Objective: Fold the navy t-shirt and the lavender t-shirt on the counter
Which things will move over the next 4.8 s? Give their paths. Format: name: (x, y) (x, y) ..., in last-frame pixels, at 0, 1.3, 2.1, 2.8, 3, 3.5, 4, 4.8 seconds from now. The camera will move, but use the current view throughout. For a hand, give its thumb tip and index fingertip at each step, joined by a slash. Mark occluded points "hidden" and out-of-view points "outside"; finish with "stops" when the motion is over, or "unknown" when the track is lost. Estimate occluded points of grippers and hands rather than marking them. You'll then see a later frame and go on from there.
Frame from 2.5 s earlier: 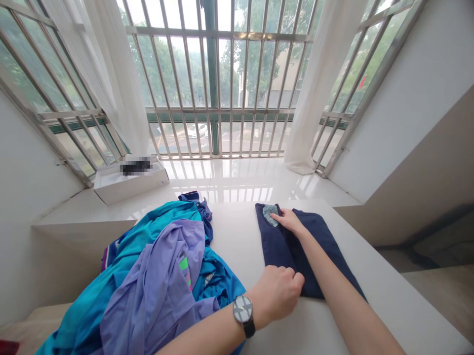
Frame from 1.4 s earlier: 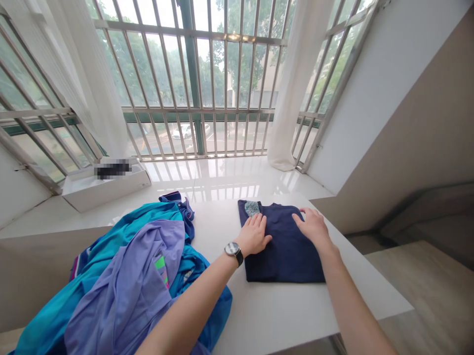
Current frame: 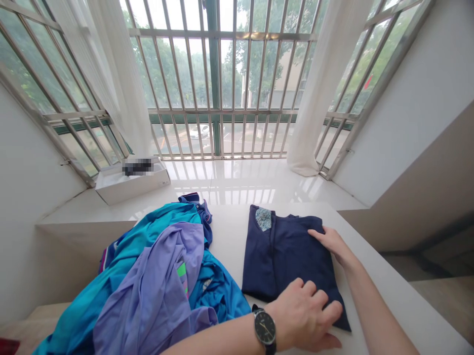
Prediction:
navy t-shirt: (287, 252) (282, 253) (273, 254) (268, 241) stops
left hand: (344, 346)/(333, 308) (332, 315)/(322, 303) (284, 282)/(274, 277) (249, 250)/(250, 245) (258, 256)/(252, 247) (250, 267)/(240, 251) (251, 266)/(241, 252) (244, 259)/(237, 254)

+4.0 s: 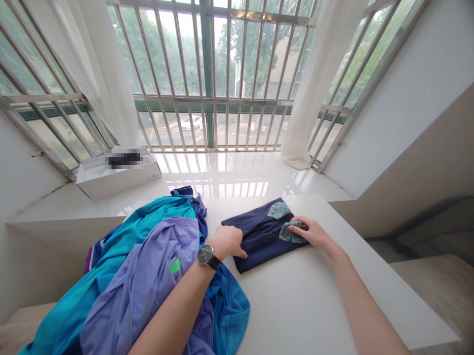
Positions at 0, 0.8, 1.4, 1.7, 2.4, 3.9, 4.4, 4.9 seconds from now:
left hand: (247, 259)/(237, 245) (240, 251)/(233, 247) (237, 249)/(233, 248) (238, 246)/(233, 247) (239, 237)/(234, 235) (272, 257)/(267, 229) (245, 230)/(243, 217) (250, 251)/(245, 250)
right hand: (290, 227)/(290, 225) (288, 222)/(290, 218) (289, 225)/(292, 226) (289, 221)/(291, 221) (289, 218)/(291, 216) (283, 212)/(288, 219) (284, 209)/(284, 205) (269, 219)/(269, 204)

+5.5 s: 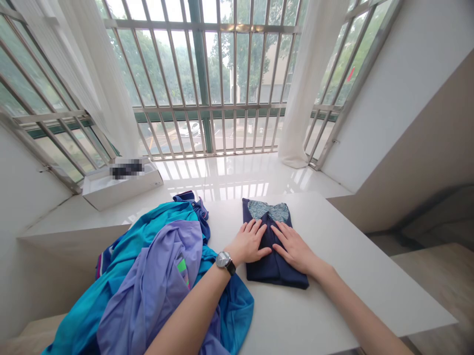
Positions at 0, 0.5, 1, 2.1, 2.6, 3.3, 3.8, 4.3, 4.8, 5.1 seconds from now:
navy t-shirt: (273, 241) (280, 267) (282, 270) (281, 269) (281, 270) (279, 270) (278, 269) (279, 273) (282, 274) (271, 267)
left hand: (271, 252)/(267, 227) (265, 239)/(265, 238) (258, 238)/(255, 217) (244, 225)/(248, 225) (248, 219)/(244, 223) (255, 222)/(251, 222) (255, 220)/(250, 221) (255, 221)/(251, 221) (274, 244)/(268, 223) (267, 239)/(264, 220)
right hand: (274, 246)/(270, 228) (273, 221)/(272, 221) (261, 229)/(267, 222) (260, 238)/(264, 237) (257, 231)/(263, 236) (273, 275)/(273, 270) (280, 303)/(287, 324) (291, 305)/(291, 302) (276, 227)/(270, 226) (269, 226)/(266, 223)

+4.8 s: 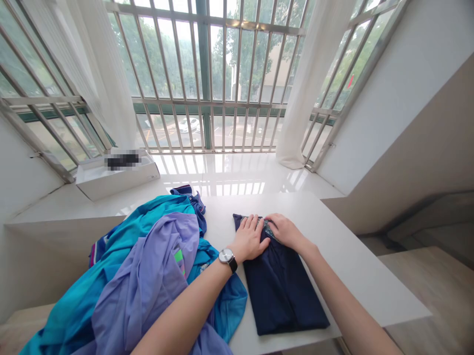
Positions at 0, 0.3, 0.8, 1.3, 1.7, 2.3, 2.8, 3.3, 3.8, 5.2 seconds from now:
navy t-shirt: (276, 268) (265, 261) (266, 265) (265, 265) (265, 265) (266, 266) (265, 265) (265, 264) (268, 257) (268, 236)
left hand: (269, 239)/(264, 220) (262, 234)/(261, 216) (257, 234)/(261, 217) (262, 234)/(263, 219) (264, 235)/(263, 221) (262, 231)/(259, 222) (253, 219)/(255, 211) (267, 232)/(267, 222) (264, 228)/(260, 215) (232, 215)/(225, 220)
right hand: (272, 223)/(266, 223) (265, 223)/(262, 219) (269, 223)/(270, 224) (276, 218)/(271, 218) (269, 220)/(273, 223) (266, 226)/(262, 221) (267, 221)/(261, 215) (284, 210)/(282, 209) (268, 221)/(266, 214) (285, 214)/(288, 218)

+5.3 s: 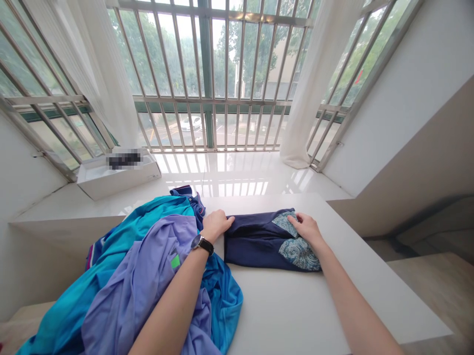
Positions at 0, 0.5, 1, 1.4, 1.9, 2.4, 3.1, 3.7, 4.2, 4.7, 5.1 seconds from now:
navy t-shirt: (269, 240) (269, 240) (269, 240) (270, 240) (270, 240) (268, 240) (266, 241) (268, 232) (270, 238) (273, 225) (274, 222)
left hand: (233, 218)/(225, 223) (229, 213)/(226, 213) (238, 230)/(242, 223) (230, 230)/(237, 227) (239, 232)/(238, 226) (230, 226)/(239, 226) (238, 231)/(241, 231) (241, 237)/(242, 226) (265, 284)/(271, 257) (262, 242)/(270, 239) (263, 233)/(265, 227)
right hand: (288, 216)/(291, 221) (290, 216)/(291, 221) (290, 216)/(291, 219) (291, 217)/(292, 220) (283, 224)/(284, 222) (288, 230)/(281, 229) (276, 229)/(276, 230) (258, 238)/(252, 233) (276, 219)/(272, 216) (273, 260)/(260, 227) (268, 236)/(259, 235)

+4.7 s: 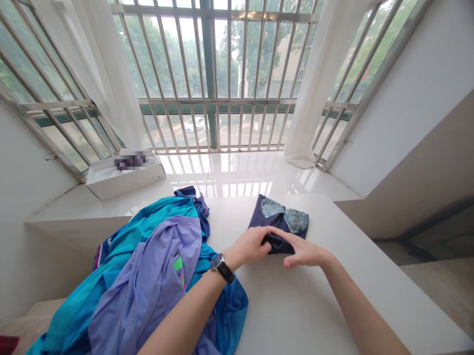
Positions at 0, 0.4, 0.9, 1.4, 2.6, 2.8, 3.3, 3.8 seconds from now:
navy t-shirt: (278, 227) (279, 225) (277, 225) (278, 236) stops
left hand: (267, 245)/(275, 241) (268, 235)/(270, 230) (260, 240)/(264, 232) (261, 232)/(259, 240) (257, 225)/(252, 233) (256, 224)/(254, 230) (256, 225)/(253, 229) (255, 222)/(250, 216)
right hand: (279, 263)/(265, 229) (273, 238)/(264, 237) (284, 224)/(276, 223) (287, 228)/(279, 226) (292, 225)/(298, 230) stops

